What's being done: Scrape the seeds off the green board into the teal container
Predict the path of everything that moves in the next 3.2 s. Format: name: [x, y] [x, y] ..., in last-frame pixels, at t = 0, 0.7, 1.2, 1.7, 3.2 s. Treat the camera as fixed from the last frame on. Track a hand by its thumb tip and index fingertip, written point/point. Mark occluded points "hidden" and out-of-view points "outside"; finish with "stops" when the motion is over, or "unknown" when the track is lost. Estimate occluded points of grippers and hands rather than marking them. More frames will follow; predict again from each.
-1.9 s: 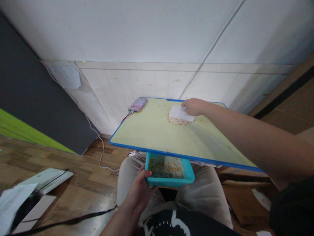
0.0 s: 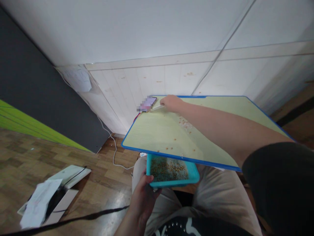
teal plastic container: [172, 171] [171, 171] [174, 172] [174, 172] [179, 174]
white scraper card: [158, 108] [166, 124] [168, 135] [175, 147] [196, 143]
left hand: [153, 176]/[152, 165] [153, 177]/[152, 165] [156, 178]/[155, 166] [156, 178]/[157, 166] [161, 180]/[159, 166]
right hand: [165, 105]/[162, 107] [175, 118]/[174, 122] [180, 129]/[177, 133] [188, 141]/[183, 144] [203, 139]/[195, 140]

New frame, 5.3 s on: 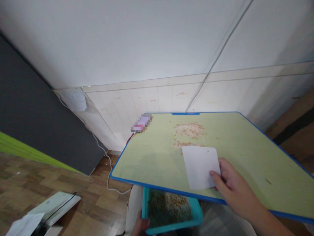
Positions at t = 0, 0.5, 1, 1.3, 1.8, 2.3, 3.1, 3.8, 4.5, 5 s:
teal plastic container: hidden [177, 208] [176, 208] [175, 206] [173, 210] [175, 208] [179, 212] [180, 213] [184, 214] [184, 213]
white scraper card: [201, 167] [197, 160] [205, 149] [210, 145] [240, 129] [222, 129] [208, 141] [199, 154] [195, 161] [192, 170]
loose seeds: [189, 132] [189, 132] [189, 132] [189, 132] [189, 132] [189, 132] [185, 136] [189, 136] [190, 136] [191, 138]
right hand: [207, 172]/[207, 169] [205, 169]/[204, 157] [210, 160]/[212, 149] [216, 157]/[219, 148] [249, 136]/[242, 127] [232, 132]/[223, 127] [218, 143]/[208, 137] [209, 153]/[201, 149] [205, 160]/[195, 157] [203, 170]/[194, 166]

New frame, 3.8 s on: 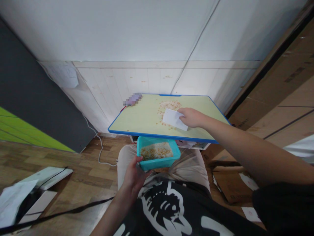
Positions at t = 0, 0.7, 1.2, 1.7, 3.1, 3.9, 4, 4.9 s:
teal plastic container: [158, 153] [161, 152] [161, 152] [160, 151] [143, 151] [152, 150] [154, 151] [155, 151]
white scraper card: [175, 119] [171, 123] [168, 127] [167, 126] [126, 126] [155, 126] [155, 118] [174, 106]
left hand: [144, 158]/[145, 152] [147, 156]/[149, 151] [146, 156]/[149, 150] [146, 156]/[148, 150] [129, 159]/[129, 153] [138, 156]/[139, 151] [139, 156]/[140, 151] [140, 155]/[141, 150]
right hand: [181, 117]/[177, 117] [177, 121]/[172, 121] [175, 125]/[170, 126] [174, 124]/[170, 126] [133, 118]/[130, 122] [161, 117]/[156, 121] [163, 111]/[158, 115] [180, 103]/[175, 103]

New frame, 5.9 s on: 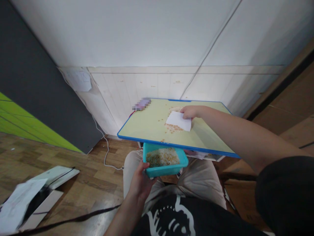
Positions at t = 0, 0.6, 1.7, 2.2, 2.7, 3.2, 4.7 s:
teal plastic container: [165, 159] [166, 159] [167, 159] [166, 159] [152, 157] [145, 154] [142, 154]
white scraper card: [179, 121] [176, 126] [174, 134] [173, 117] [173, 112] [165, 120] [150, 119]
loose seeds: [173, 127] [172, 135] [180, 112] hidden hidden hidden hidden
left hand: [150, 164]/[150, 157] [151, 163]/[152, 156] [152, 163]/[152, 157] [151, 163]/[152, 157] [139, 164]/[139, 157] [134, 161]/[133, 155] [130, 162]/[129, 158]
right hand: [186, 120]/[179, 120] [184, 125]/[178, 126] [183, 130]/[175, 131] [183, 116]/[177, 114] [173, 111]/[172, 110] [172, 119]/[168, 119] [157, 117]/[152, 117]

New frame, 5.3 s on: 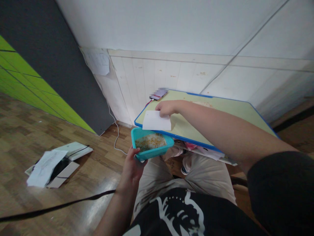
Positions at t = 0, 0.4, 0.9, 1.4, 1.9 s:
teal plastic container: [152, 144] [162, 147] [170, 150] [173, 152] [174, 152]
white scraper card: [156, 121] [171, 119] [175, 128] [175, 133] [182, 132]
left hand: [140, 149]/[139, 144] [149, 152]/[148, 145] [157, 154]/[156, 148] [160, 155]/[159, 149] [161, 155]/[160, 149]
right hand: [164, 118]/[156, 119] [181, 118]/[174, 118] [184, 124]/[177, 122] [182, 131]/[176, 129] [194, 133]/[186, 133]

